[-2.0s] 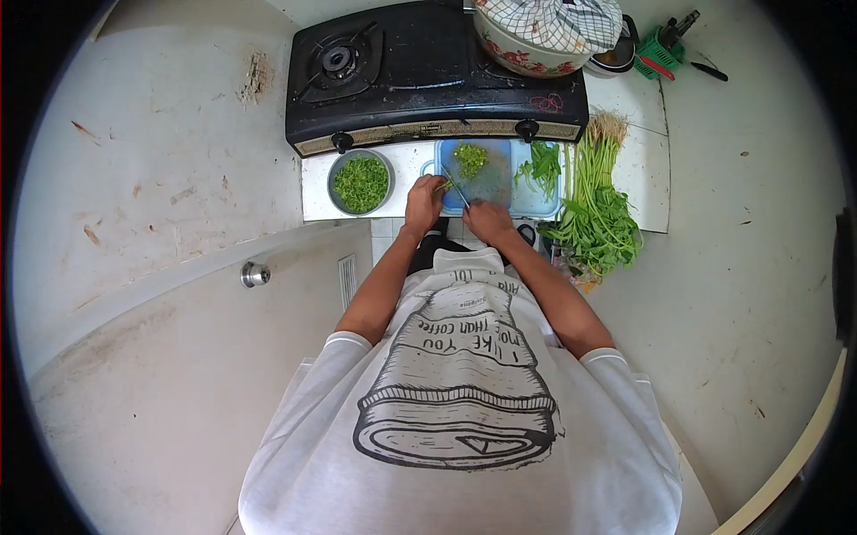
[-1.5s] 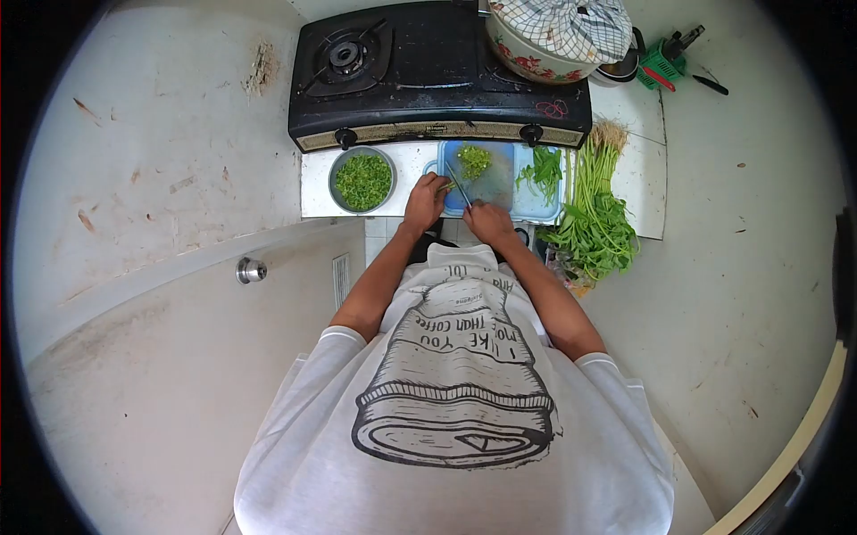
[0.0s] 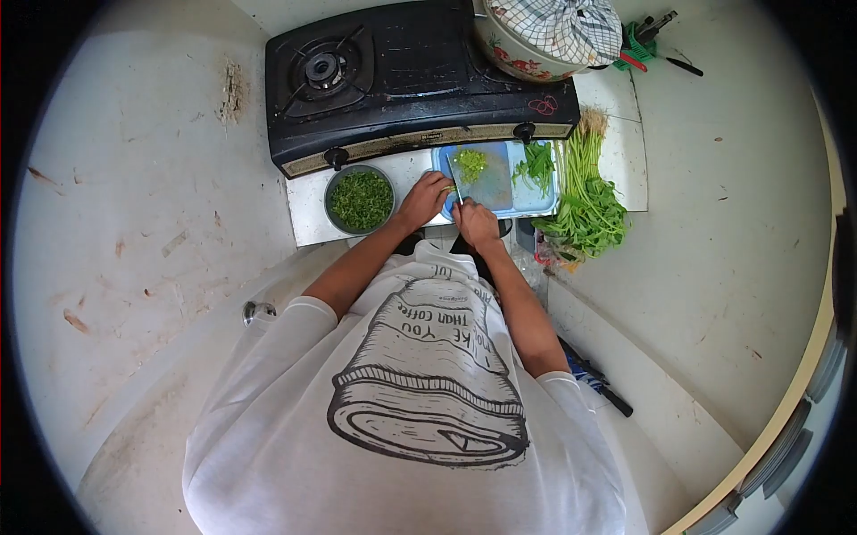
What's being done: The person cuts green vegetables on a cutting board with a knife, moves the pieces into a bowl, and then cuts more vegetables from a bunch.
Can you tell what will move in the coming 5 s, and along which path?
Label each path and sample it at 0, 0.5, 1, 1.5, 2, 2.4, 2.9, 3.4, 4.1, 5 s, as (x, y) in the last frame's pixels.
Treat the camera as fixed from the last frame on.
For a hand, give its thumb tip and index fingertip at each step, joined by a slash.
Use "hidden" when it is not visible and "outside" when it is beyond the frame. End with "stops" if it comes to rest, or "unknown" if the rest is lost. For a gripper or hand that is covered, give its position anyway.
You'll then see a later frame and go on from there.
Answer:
kitchen knife: (457, 185) (456, 187) (457, 185) (455, 185) (454, 184) (457, 198) (459, 204) (459, 199) (465, 181) (465, 186)
right hand: (455, 206)/(467, 212) (455, 208)/(467, 215) (456, 205)/(468, 211) (455, 206)/(466, 213) (452, 204)/(464, 210) (458, 222)/(471, 227) (461, 226)/(474, 230) (467, 222)/(479, 225) (474, 202)/(484, 204) (476, 205)/(486, 207)

